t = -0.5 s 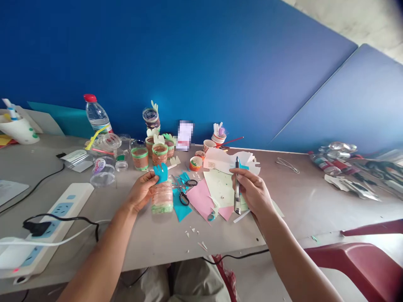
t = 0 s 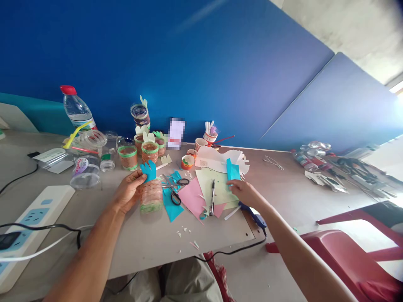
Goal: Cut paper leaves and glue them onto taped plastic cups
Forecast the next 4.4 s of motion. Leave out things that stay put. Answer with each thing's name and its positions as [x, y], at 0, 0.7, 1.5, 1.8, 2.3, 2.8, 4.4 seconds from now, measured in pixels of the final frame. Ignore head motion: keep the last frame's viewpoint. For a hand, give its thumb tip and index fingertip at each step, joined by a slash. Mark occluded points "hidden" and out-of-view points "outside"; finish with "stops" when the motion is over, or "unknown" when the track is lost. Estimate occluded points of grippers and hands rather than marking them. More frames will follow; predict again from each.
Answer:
small pale green paper piece: [252, 197] [250, 194] [260, 182] stops
blue hot glue gun: [254, 215] [254, 215] [254, 211] [256, 208] [266, 194] [186, 170] [174, 181]
right hand: [232, 188]/[225, 186] [258, 205]/[256, 208] [254, 217]/[255, 210] [256, 214]/[253, 202] [254, 205]/[238, 195] [193, 183]/[187, 178] [172, 196]/[172, 196]

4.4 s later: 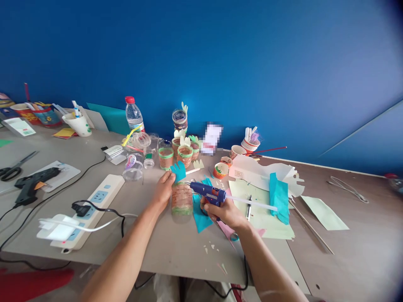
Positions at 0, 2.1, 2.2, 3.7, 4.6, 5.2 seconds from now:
blue paper leaf cutout: [178, 172] [179, 172] [179, 172] [171, 166] [174, 169] [176, 169]
blue hot glue gun: [210, 193] hidden hidden [218, 192] [297, 224] [306, 227]
left hand: [177, 173]/[177, 178] [177, 173]/[176, 178] [176, 172]/[176, 179] [172, 169]/[170, 173] [174, 171]/[171, 176] [175, 171]/[171, 177]

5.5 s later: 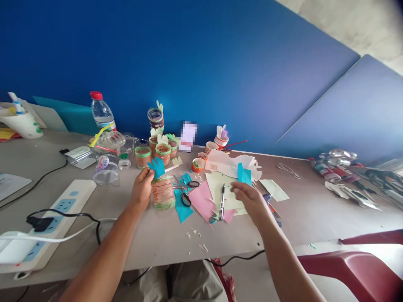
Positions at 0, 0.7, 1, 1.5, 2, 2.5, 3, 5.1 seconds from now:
blue paper leaf cutout: [157, 167] [162, 171] [171, 167] [170, 171] [168, 173] [168, 172] [167, 170] [170, 174]
left hand: [155, 170]/[153, 176] [159, 172]/[160, 177] [156, 170]/[159, 176] [155, 170]/[160, 174] [160, 172]/[161, 174] [167, 177]/[163, 173] [166, 176]/[162, 173] [164, 178]/[165, 171]
right hand: [234, 189]/[230, 185] [167, 170]/[171, 175] [175, 168]/[179, 173] [175, 172]/[177, 178] [172, 174]/[175, 178] [172, 173]/[175, 179] [172, 173]/[170, 177] unknown

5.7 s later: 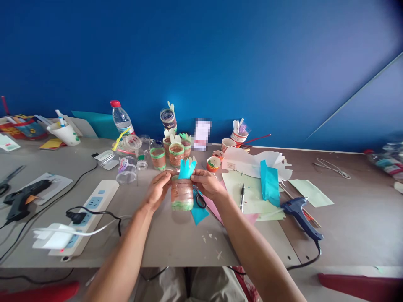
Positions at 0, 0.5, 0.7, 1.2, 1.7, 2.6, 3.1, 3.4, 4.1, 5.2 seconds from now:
taped plastic cup: [182, 194] [179, 187] [176, 183] [174, 183] [177, 178] [180, 175] [179, 178] stops
blue paper leaf cutout: [186, 169] [177, 165] [171, 162] [171, 162] [173, 157] [172, 155] [174, 156] stops
left hand: [171, 174]/[176, 174] [169, 171]/[170, 173] [164, 169]/[164, 171] [164, 170]/[164, 173] [160, 169]/[164, 169] [167, 171]/[166, 170] [166, 173]/[168, 172] [167, 173]/[168, 172] [166, 173]/[167, 173] [169, 173]/[170, 172]
right hand: [189, 178]/[190, 179] [194, 169]/[191, 167] [187, 174]/[186, 172] [179, 192]/[180, 176] [187, 182]/[185, 172] [192, 175]/[189, 172] [191, 180]/[189, 173] [193, 180]/[188, 174] [193, 182]/[187, 176] [196, 168]/[192, 165]

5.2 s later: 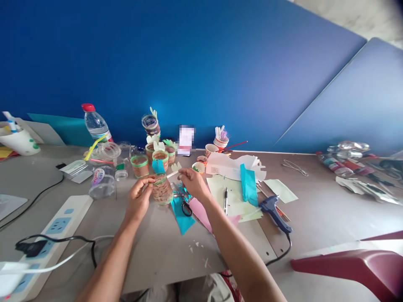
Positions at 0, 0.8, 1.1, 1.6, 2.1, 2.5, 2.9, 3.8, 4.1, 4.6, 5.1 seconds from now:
taped plastic cup: [162, 190] [162, 190] [162, 191] [161, 192] [159, 193] [156, 196] [156, 195] [150, 190] [153, 192] [151, 192] [154, 194]
blue paper leaf cutout: [158, 167] [159, 167] [159, 168] [158, 168] [161, 169] [163, 175] [159, 173] [144, 166] [149, 168] [147, 168] [151, 169]
white-handled paintbrush: [173, 174] [173, 174] [173, 174] [173, 174] [173, 174] [173, 174] [173, 174] [173, 174] [166, 178] [180, 174] [193, 173]
left hand: [153, 183]/[154, 182] [153, 184]/[156, 184] [153, 185]/[156, 184] [152, 184]/[157, 184] [150, 186]/[155, 185] [144, 187]/[145, 187] [145, 183]/[143, 183] [132, 180]/[131, 181] [135, 180]/[135, 181] [134, 180]/[135, 182] [138, 180]/[140, 184]

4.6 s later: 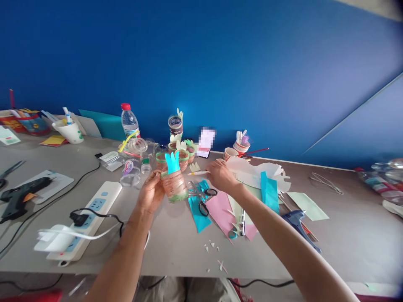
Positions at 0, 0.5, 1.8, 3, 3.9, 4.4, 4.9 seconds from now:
taped plastic cup: [174, 185] [177, 188] hidden [190, 182] [190, 176] stops
blue paper leaf cutout: [173, 163] [176, 165] hidden [191, 157] [190, 155] stops
white-handled paintbrush: [201, 173] [220, 172] [216, 192] [211, 192] [211, 188] [221, 187] [227, 191]
right hand: [208, 173]/[205, 173] [224, 177]/[225, 173] [210, 188]/[200, 185] [204, 190]/[195, 179] [197, 189]/[201, 178] [211, 182]/[210, 174] [218, 186]/[209, 181]

